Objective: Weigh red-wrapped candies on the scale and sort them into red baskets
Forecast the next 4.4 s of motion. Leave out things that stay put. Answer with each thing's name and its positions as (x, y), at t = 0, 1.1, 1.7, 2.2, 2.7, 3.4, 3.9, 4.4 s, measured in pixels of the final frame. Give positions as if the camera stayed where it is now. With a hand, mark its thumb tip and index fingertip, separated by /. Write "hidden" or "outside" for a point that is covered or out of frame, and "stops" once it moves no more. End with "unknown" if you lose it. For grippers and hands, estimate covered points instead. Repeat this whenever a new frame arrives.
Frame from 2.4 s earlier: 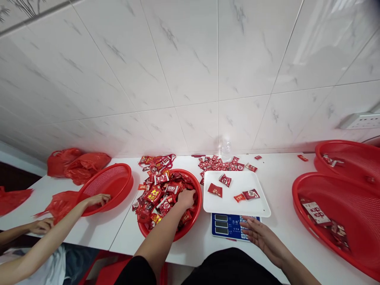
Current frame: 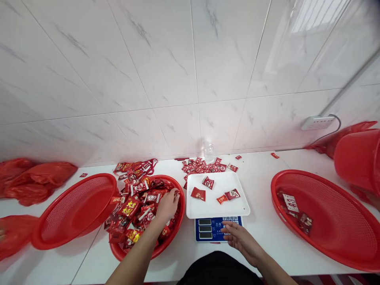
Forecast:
dark red candy packet with white print: (232, 194) (228, 196) (227, 207) (206, 218) hidden hidden (249, 227) (244, 233)
red candy packet with white emblem: (176, 195) (207, 197) (207, 197) (207, 197) (207, 197) (210, 193) (222, 202) (225, 206)
left hand: (178, 195)/(179, 192) (204, 197)/(201, 184) (208, 215)/(208, 213) (207, 216)/(214, 223) (212, 209)/(208, 197) (201, 198)/(208, 190) (222, 204)/(218, 201) (229, 211)/(227, 209)
right hand: (228, 224)/(224, 224) (232, 203)/(228, 192) (229, 201)/(226, 203) (209, 226)/(209, 217) unknown

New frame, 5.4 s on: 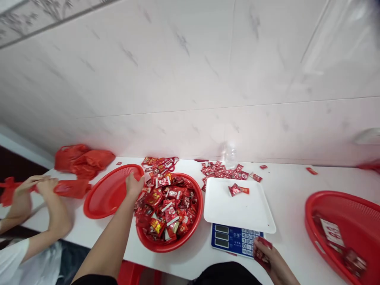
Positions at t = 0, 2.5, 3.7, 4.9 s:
dark red candy packet with white print: (262, 249) (245, 222) (241, 196) (241, 196)
right hand: (255, 240)/(256, 244) (245, 224)/(255, 214) (305, 247)/(288, 235) (257, 235)/(252, 227)

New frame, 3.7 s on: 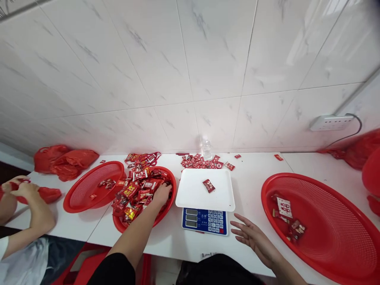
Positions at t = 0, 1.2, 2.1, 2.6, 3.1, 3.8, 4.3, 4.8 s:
dark red candy packet with white print: (209, 185) (209, 185) (217, 192) (219, 195) stops
small orange candy packet: hidden (175, 203) (182, 205) (184, 202) stops
red candy packet: hidden hidden hidden hidden hidden hidden (164, 190) (199, 190)
right hand: (241, 221)/(235, 214) (212, 217)/(211, 211) (216, 206)/(215, 195) (216, 211)/(218, 199) stops

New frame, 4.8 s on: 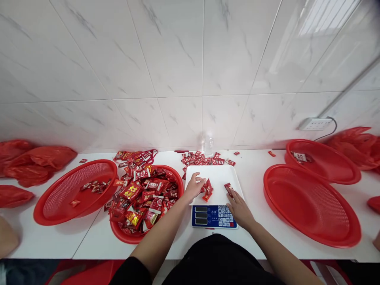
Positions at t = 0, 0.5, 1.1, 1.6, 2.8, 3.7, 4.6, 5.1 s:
red and white candy packet: (205, 186) (208, 185) (194, 183) stops
red candy packet: (208, 185) (216, 189) stops
left hand: (205, 179)/(201, 174) (211, 190)/(210, 180) (203, 188)/(201, 177) (177, 192)/(178, 188) (177, 195)/(179, 197) (196, 194)/(198, 190) (217, 202)/(213, 180) (205, 193)/(203, 182)

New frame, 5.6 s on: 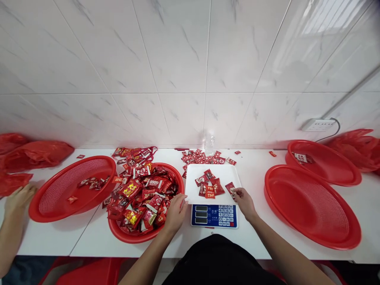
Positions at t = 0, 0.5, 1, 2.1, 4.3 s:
dark red candy packet with white print: (231, 188) (201, 206) hidden hidden hidden
red packet with white label: hidden hidden hidden (207, 215) (201, 207)
left hand: (187, 202)/(188, 197) (206, 206)/(205, 207) (174, 184)/(174, 180) (209, 221)/(209, 213) (203, 207)/(204, 208)
right hand: (235, 193)/(233, 191) (215, 214)/(215, 211) (220, 217)/(218, 216) (211, 219)/(208, 220) unknown

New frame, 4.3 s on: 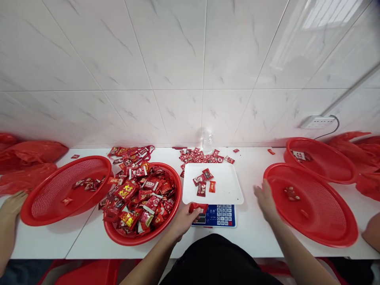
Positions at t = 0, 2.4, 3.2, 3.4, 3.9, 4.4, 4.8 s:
red packet with white label: (199, 208) (199, 217) (203, 225) (205, 223) (211, 213) (213, 210) (214, 209)
red and white candy packet: hidden hidden hidden hidden hidden (169, 195) (199, 198)
left hand: (201, 208)/(202, 209) (202, 219)/(201, 217) (206, 220)/(204, 224) (202, 215)/(202, 218) (175, 199)/(179, 199) (171, 192)/(172, 190) (200, 202)/(201, 193)

